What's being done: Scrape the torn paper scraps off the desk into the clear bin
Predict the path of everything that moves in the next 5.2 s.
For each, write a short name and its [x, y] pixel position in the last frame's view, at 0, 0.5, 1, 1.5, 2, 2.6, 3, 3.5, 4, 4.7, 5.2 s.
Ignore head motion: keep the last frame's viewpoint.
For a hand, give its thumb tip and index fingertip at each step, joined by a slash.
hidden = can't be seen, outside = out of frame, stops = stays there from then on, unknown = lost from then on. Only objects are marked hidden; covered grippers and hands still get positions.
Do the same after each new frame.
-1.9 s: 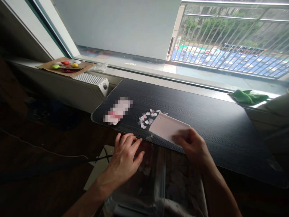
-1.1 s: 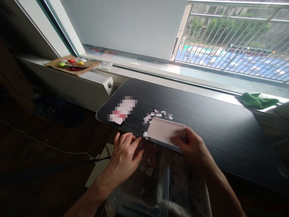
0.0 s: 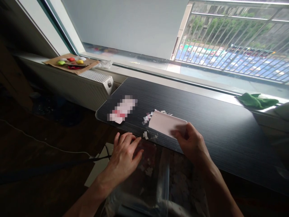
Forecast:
white plastic scraper: [167, 124] [168, 126] [211, 142] [170, 136] [163, 135] [186, 128] [186, 132] [190, 131] [189, 129] [194, 130] [190, 123]
left hand: [139, 149]/[142, 140] [139, 148]/[141, 140] [139, 148]/[141, 139] [139, 148]/[142, 139] [141, 148]/[144, 140] [141, 153]/[143, 144] [141, 143]/[142, 134] stops
right hand: [175, 132]/[177, 132] [177, 134]/[179, 135] [214, 149]/[218, 147] [177, 142]/[178, 141] [171, 140]/[172, 140] [194, 137]/[195, 134] [194, 139]/[195, 138] [198, 138]/[198, 136] [199, 135]/[196, 132] [200, 134]/[202, 133] [198, 129]/[197, 125]

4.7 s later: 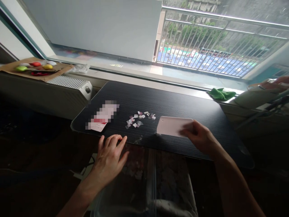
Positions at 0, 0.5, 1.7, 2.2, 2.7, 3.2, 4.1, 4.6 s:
white plastic scraper: [174, 127] [171, 120] [169, 138] [166, 141] [150, 123] [158, 126] [170, 125] [153, 117]
pile of torn paper scraps: [140, 119] [140, 119] [140, 119] [140, 119] [132, 121] [135, 121] [133, 120] [133, 120]
left hand: [124, 149]/[127, 138] [124, 149]/[126, 138] [137, 152]/[141, 144] [132, 155]/[136, 147] [126, 153]/[130, 144] [127, 152]/[129, 143] [127, 150]/[130, 140] [127, 149]/[130, 140]
right hand: [179, 130]/[181, 129] [178, 125]/[177, 122] [173, 143]/[175, 144] [170, 149]/[172, 147] [158, 130]/[159, 129] [168, 132]/[167, 129] [177, 132]/[177, 128] [160, 122]/[160, 121]

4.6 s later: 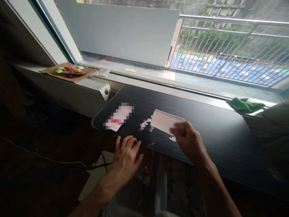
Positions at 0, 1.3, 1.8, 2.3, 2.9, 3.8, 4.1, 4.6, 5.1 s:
white plastic scraper: [167, 123] [164, 130] [175, 134] [172, 137] [187, 143] [183, 140] [187, 140] [189, 145] [191, 144]
pile of torn paper scraps: [147, 124] [147, 125] [152, 127] [152, 125] stops
left hand: [139, 152]/[141, 143] [139, 153]/[141, 143] [139, 153]/[141, 143] [139, 154]/[141, 143] [139, 153]/[141, 143] [138, 153]/[140, 143] [144, 151]/[146, 142] [161, 148]/[163, 142] [161, 147]/[165, 142]
right hand: [174, 129]/[174, 128] [174, 135]/[176, 136] [185, 141]/[185, 139] [182, 142]/[182, 142] [196, 149]/[195, 147] [196, 148]/[196, 147] [198, 149]/[198, 147] [199, 153]/[201, 155] [202, 153]/[206, 156]

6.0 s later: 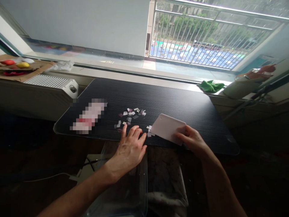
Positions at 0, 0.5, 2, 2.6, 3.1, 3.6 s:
white plastic scraper: [168, 129] [164, 128] [169, 133] [161, 129] [175, 131] [153, 128]
left hand: [145, 143]/[147, 136] [135, 138]/[137, 131] [140, 144]/[143, 143] [136, 146]/[139, 143] [111, 125]/[113, 124] [108, 119]/[113, 118]
right hand: [175, 134]/[175, 131] [173, 134]/[172, 130] [179, 137]/[176, 133] [168, 130]/[167, 128] [181, 136]/[183, 134] [160, 131]/[161, 130]

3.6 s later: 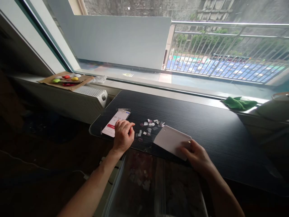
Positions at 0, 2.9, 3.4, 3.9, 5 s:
white plastic scraper: [173, 142] [183, 141] [176, 135] [178, 141] [153, 130]
pile of torn paper scraps: [149, 127] [149, 127] [149, 127] [149, 127] [141, 131]
left hand: [131, 127]/[135, 126] [130, 142]/[133, 137] [132, 128]/[136, 123] [134, 127]/[139, 126] [132, 127]/[138, 124]

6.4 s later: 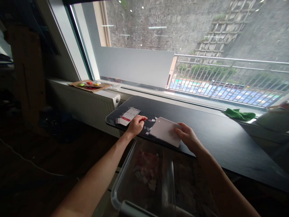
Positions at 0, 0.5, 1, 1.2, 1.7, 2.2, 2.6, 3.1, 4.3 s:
white plastic scraper: [166, 131] [163, 134] [169, 127] [165, 126] [165, 128] [161, 131] [163, 133] [161, 127] [164, 133]
pile of torn paper scraps: [150, 127] [155, 122] [152, 124] [149, 124] [151, 122] [155, 120] [157, 120] [148, 125] [158, 119]
right hand: [172, 128]/[171, 127] [170, 130]/[168, 128] [175, 127]/[175, 122] [171, 125]/[172, 119] [172, 126]/[173, 121] [167, 129]/[166, 124] [169, 130]/[168, 124] [167, 125]/[168, 119] [171, 129]/[170, 124]

